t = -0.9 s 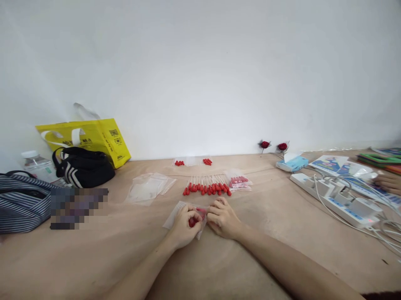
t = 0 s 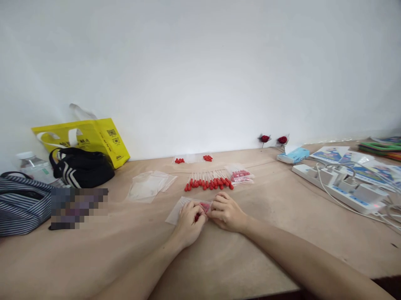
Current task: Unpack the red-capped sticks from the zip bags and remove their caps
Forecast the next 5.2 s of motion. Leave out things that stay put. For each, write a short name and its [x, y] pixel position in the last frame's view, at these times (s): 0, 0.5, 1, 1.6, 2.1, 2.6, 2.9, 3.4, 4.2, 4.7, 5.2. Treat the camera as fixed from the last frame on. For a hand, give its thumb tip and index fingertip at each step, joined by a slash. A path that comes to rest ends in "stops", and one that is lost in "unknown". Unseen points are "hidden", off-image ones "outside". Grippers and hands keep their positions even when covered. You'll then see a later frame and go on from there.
clear zip bag: [188, 213] [188, 212] [187, 213] [190, 215] [195, 214] [195, 211] [195, 213] [195, 214] stops
bunch of red-capped sticks: hidden hidden hidden hidden [200, 218] [200, 213] [200, 214] [201, 215] [204, 213] [208, 211] [210, 212]
left hand: [202, 215]/[204, 222] [202, 211]/[204, 221] [201, 215]/[203, 222] [197, 207]/[198, 218] [191, 217]/[195, 205] [192, 216]/[193, 202] [192, 218]/[194, 204] stops
right hand: [209, 214]/[209, 218] [211, 213]/[209, 218] [208, 217]/[210, 222] [215, 222]/[215, 221] [210, 217]/[206, 202] [210, 221]/[207, 195] [209, 223]/[206, 196] [210, 224]/[205, 195] [209, 222]/[207, 189] [211, 218]/[204, 194] [213, 218]/[205, 196]

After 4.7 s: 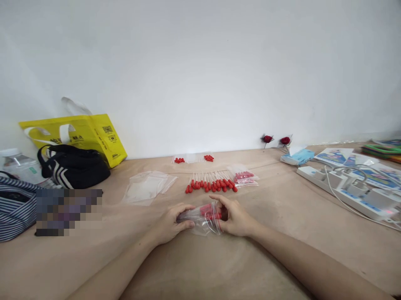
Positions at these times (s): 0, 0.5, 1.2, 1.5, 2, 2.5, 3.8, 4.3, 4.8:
bunch of red-capped sticks: [212, 216] [214, 217] [217, 216] [224, 214] [235, 208] [243, 190] [185, 186] [181, 187] [181, 187]
left hand: [195, 222]/[197, 210] [195, 223]/[197, 210] [194, 225]/[200, 212] [192, 223]/[198, 210] [191, 226]/[199, 217] [191, 214]/[197, 211] [189, 180]/[187, 182] [181, 184]/[178, 189] [195, 221]/[199, 206]
right hand: [215, 224]/[208, 197] [218, 223]/[208, 199] [221, 225]/[212, 203] [232, 221]/[223, 206] [239, 215]/[238, 211] [247, 192]/[247, 189] [221, 210]/[217, 208] [221, 211]/[218, 212] [214, 215]/[217, 216]

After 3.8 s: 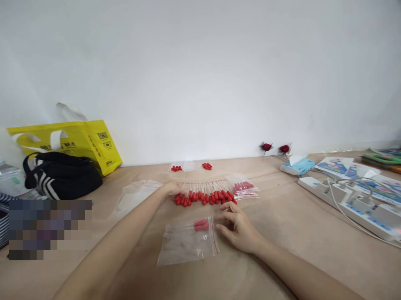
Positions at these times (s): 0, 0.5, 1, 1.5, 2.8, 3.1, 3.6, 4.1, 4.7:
clear zip bag: [188, 241] [188, 241] [195, 242] [195, 238] [198, 249] [198, 247] [185, 251] [131, 207] [129, 203]
pair of red-capped sticks: [196, 226] [196, 226] [198, 225] [199, 225] [218, 235] [224, 224] [227, 190] [206, 194] [204, 196]
left hand: [187, 191]/[184, 192] [177, 196]/[174, 202] [192, 240]/[196, 222] [191, 246]/[197, 223] [194, 251]/[199, 226] [191, 247]/[195, 222] [181, 239]/[177, 233] [124, 204]/[118, 202] [147, 213]/[152, 202]
right hand: [220, 228]/[216, 225] [220, 229]/[217, 230] [213, 233]/[215, 234] [207, 226]/[206, 226] [224, 245]/[223, 237] [228, 230]/[231, 221] [233, 190]/[236, 188] [207, 193]/[204, 195] [204, 198]/[205, 199]

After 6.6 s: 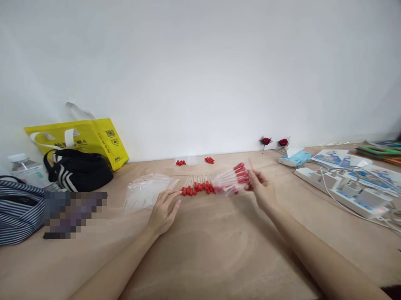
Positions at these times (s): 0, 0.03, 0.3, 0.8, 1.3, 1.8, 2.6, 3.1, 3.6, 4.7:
clear zip bag: [232, 179] [226, 185] [201, 217] [202, 221] [202, 226] [198, 226] [193, 227] [202, 223] [201, 219] [203, 218]
bunch of red-capped sticks: [238, 180] [233, 185] [210, 215] [207, 225] [207, 229] [205, 226] [203, 223] [207, 225] [208, 219] [225, 209]
pair of red-capped sticks: [236, 170] [230, 175] [205, 204] [204, 213] hidden hidden hidden [205, 214] [205, 210] [202, 209]
left hand: [179, 201]/[182, 194] [179, 201]/[183, 194] [185, 206]/[191, 198] [200, 224]/[206, 213] [215, 217]/[218, 219] [210, 212]/[213, 217] [205, 208]/[209, 214] [196, 231]/[201, 212] [198, 224]/[203, 209] [195, 222]/[201, 208]
right hand: [249, 173]/[247, 175] [244, 175]/[242, 178] [216, 200]/[216, 205] [220, 222]/[217, 210] [216, 227]/[217, 209] [221, 219]/[215, 216] [217, 218]/[220, 223] [219, 221]/[214, 218] [215, 231]/[216, 215] [228, 208]/[230, 203]

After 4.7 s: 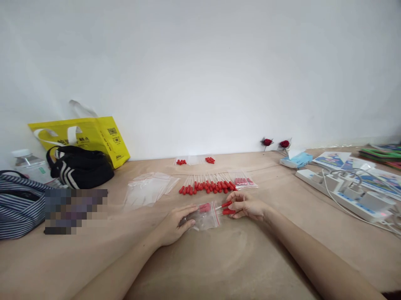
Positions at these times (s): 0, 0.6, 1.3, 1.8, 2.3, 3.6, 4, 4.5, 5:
bunch of red-capped sticks: [224, 209] [237, 193] [198, 198] hidden hidden [185, 188] stops
pair of red-capped sticks: [202, 208] [201, 207] [200, 208] [200, 208] [200, 208] [200, 208] [200, 208] [200, 208] [203, 217]
left hand: [194, 221]/[200, 208] [192, 219]/[197, 203] [197, 188]/[198, 190] unknown
right hand: [228, 208]/[229, 203] [244, 189]/[248, 188] [207, 204]/[211, 202] [217, 201]/[222, 203] [219, 205]/[220, 205] [218, 213]/[215, 215] [217, 211]/[215, 215] [210, 212]/[210, 212] [207, 226]/[209, 214]

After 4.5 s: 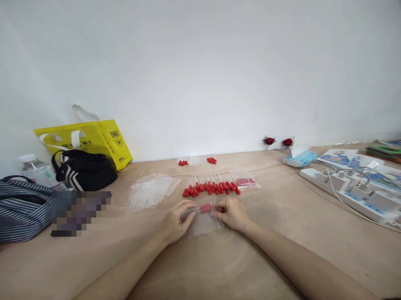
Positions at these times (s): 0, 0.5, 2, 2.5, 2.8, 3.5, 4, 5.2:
clear zip bag: [202, 218] [203, 223] [178, 204] [142, 199] stops
clear zip bag with red-capped sticks: [245, 181] [245, 181] [245, 181] [245, 181] [245, 181] [245, 181] [241, 172] [208, 222]
pair of red-capped sticks: [202, 209] [205, 219] [207, 181] [202, 186] [207, 185] hidden hidden hidden
left hand: [193, 211]/[197, 206] [198, 223]/[204, 211] [171, 198]/[167, 200] [152, 193]/[152, 188] [161, 198]/[159, 191] [191, 210]/[191, 197] [185, 202]/[182, 190] [213, 237]/[215, 211]
right hand: [213, 214]/[213, 213] [210, 227]/[212, 216] [211, 180]/[206, 176] [203, 187]/[201, 188] [210, 185]/[208, 184] [252, 177]/[255, 184] [255, 168]/[253, 175] [222, 210]/[225, 216]

